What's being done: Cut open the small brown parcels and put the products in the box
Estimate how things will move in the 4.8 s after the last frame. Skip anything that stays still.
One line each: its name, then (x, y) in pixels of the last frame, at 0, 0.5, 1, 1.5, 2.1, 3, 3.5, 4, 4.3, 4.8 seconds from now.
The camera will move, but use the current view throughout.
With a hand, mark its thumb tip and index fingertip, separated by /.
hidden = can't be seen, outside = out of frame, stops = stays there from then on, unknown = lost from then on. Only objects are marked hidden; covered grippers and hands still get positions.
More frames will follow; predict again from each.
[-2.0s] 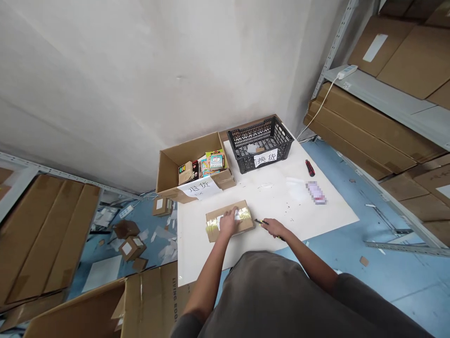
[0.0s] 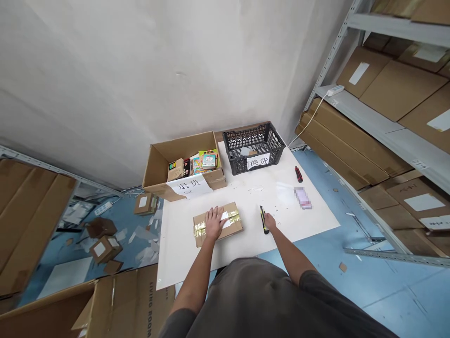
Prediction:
brown cardboard parcel with yellowish tape: (217, 223) (217, 224) (199, 225) (203, 225) (199, 231) (198, 226) (188, 231) (188, 232) (181, 234) (171, 237)
yellow and green booklet: hidden hidden hidden (205, 222) (205, 222) (205, 222) (201, 223) (196, 223) (192, 223) (241, 221)
translucent plastic bag: hidden hidden (194, 228) (194, 228) (194, 228) (194, 228) (189, 235) (191, 242) (181, 230) (228, 227)
left hand: (226, 218)/(222, 208) (224, 217)/(220, 208) (176, 229)/(178, 222) (191, 233)/(192, 226) (195, 261)/(193, 249) (189, 257)/(187, 255) (176, 262)/(176, 261) (175, 261)/(175, 262) (165, 263)/(163, 267) (157, 267)/(157, 251)
right hand: (266, 213)/(264, 216) (233, 224)/(239, 217) (204, 205)/(211, 196) (210, 224)/(212, 214) (212, 222)/(218, 219) (193, 213)/(189, 206) (181, 238)/(187, 216) (187, 233)/(186, 228) (185, 216)/(184, 212) (236, 214)/(235, 211)

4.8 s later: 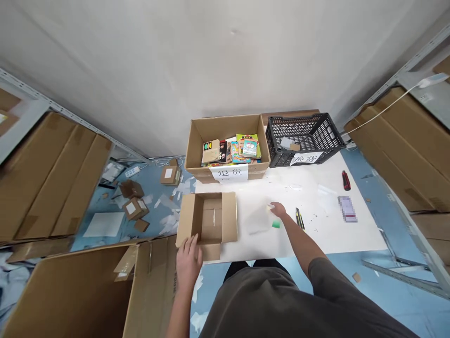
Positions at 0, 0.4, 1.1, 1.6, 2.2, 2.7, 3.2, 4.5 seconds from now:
yellow and green booklet: (274, 217) (273, 215) (274, 215) (275, 214) (275, 213) (281, 191) (268, 191) (256, 182)
left hand: (200, 250)/(200, 235) (274, 213)/(268, 207) unknown
right hand: (270, 209)/(268, 206) (278, 210)/(281, 199) (284, 217)/(283, 210) (283, 218)/(284, 212) (284, 215)/(283, 208) (301, 199)/(296, 181) (283, 208)/(281, 181) (263, 211)/(259, 192)

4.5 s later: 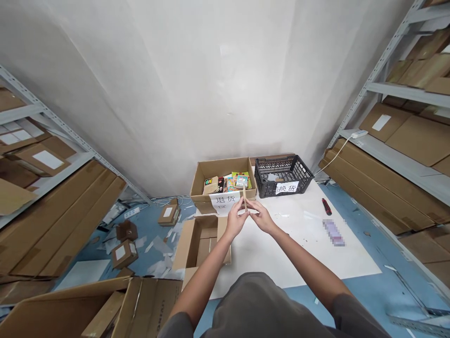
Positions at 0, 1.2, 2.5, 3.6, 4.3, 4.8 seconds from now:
yellow and green booklet: (245, 200) (244, 205) (238, 183) (230, 184) stops
translucent plastic bag: hidden hidden hidden (257, 242) (219, 230) (207, 242)
left hand: (249, 212)/(244, 197) (248, 211)/(243, 198) (227, 186)/(223, 177) (255, 248)/(256, 242) (200, 252)/(202, 243) (198, 277)/(198, 267)
right hand: (248, 214)/(244, 200) (261, 211)/(260, 197) (243, 182)/(245, 176) (270, 251)/(266, 238) (225, 233)/(221, 228) (212, 271)/(212, 257)

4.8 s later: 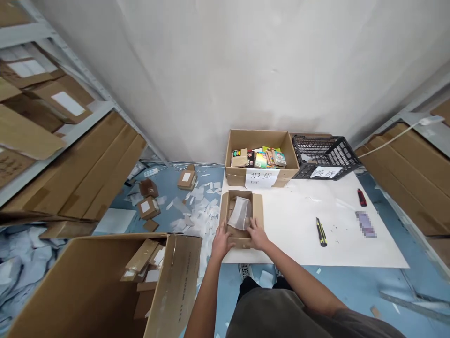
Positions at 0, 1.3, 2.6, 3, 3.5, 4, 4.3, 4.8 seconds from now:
brown cardboard parcel with yellowish tape: (240, 216) (449, 293) hidden hidden hidden hidden hidden hidden
translucent plastic bag: (240, 213) outside hidden hidden hidden hidden hidden hidden
small brown parcel with clear tape and white label: (142, 255) (142, 255) (142, 255) (142, 255) (142, 255) (142, 255) (145, 258) (137, 279)
left hand: (233, 243)/(233, 235) outside outside outside (128, 325)/(106, 321) (147, 275)/(132, 271) (148, 266)/(138, 259) (142, 290)/(128, 285)
right hand: (246, 240)/(245, 228) outside (241, 297)/(230, 286) (164, 308)/(145, 305) (135, 265)/(119, 262) (151, 258)/(138, 252) (159, 255)/(143, 251) (154, 263)/(136, 268)

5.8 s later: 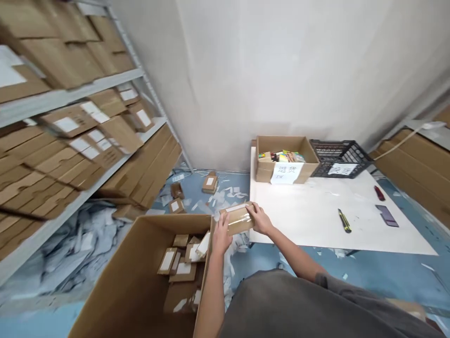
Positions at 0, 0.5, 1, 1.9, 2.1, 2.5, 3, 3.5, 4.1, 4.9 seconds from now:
yellow and black utility knife: (345, 221) (345, 221) (345, 221) (345, 221) (345, 221) (345, 221) (345, 221) (345, 221) (345, 221) (335, 213)
small brown parcel with clear tape and white label: (238, 219) (301, 208) (298, 205) (299, 197) (302, 199) (301, 201) (308, 198) (309, 196) (304, 199) (301, 200)
left hand: (227, 234)/(229, 212) (291, 225)/(290, 209) (298, 220)/(297, 211) (298, 205)/(292, 192) (299, 196)/(291, 186) (303, 217)/(296, 202) (309, 197)/(297, 190) (307, 202)/(298, 191) (305, 207)/(295, 190) (302, 209)/(293, 191)
right hand: (255, 225)/(245, 206) (302, 218)/(310, 210) (307, 222)/(305, 208) (306, 208)/(306, 197) (311, 194)/(313, 187) (311, 214)/(307, 203) (315, 194)/(311, 188) (318, 205)/(314, 194) (316, 200)/(314, 193) (335, 216)/(335, 212)

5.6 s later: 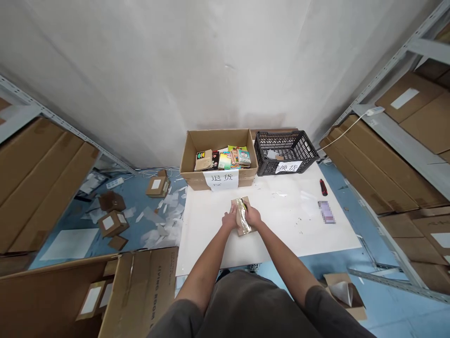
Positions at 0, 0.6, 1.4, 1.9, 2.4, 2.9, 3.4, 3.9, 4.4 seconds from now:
yellow and black utility knife: (245, 206) (244, 211) (252, 231) (261, 239) (262, 217) (256, 220) (257, 228) (259, 235) (256, 233)
small brown parcel with clear tape and white label: (243, 216) (241, 216) (243, 215) (244, 216) (243, 216) (233, 223) stops
left hand: (243, 229)/(237, 206) (240, 230)/(237, 204) (240, 230)/(238, 205) (240, 230)/(237, 204) (249, 237)/(256, 222) (240, 239)/(244, 226) (244, 240)/(245, 223) (244, 237)/(245, 221) (241, 225)/(239, 213)
right hand: (246, 211)/(244, 202) (242, 212)/(242, 202) (248, 237)/(247, 221) (261, 244)/(256, 232) (254, 221)/(263, 212) (255, 220)/(253, 221) (253, 229)/(260, 231) (258, 233)/(263, 239) (255, 235)/(255, 232)

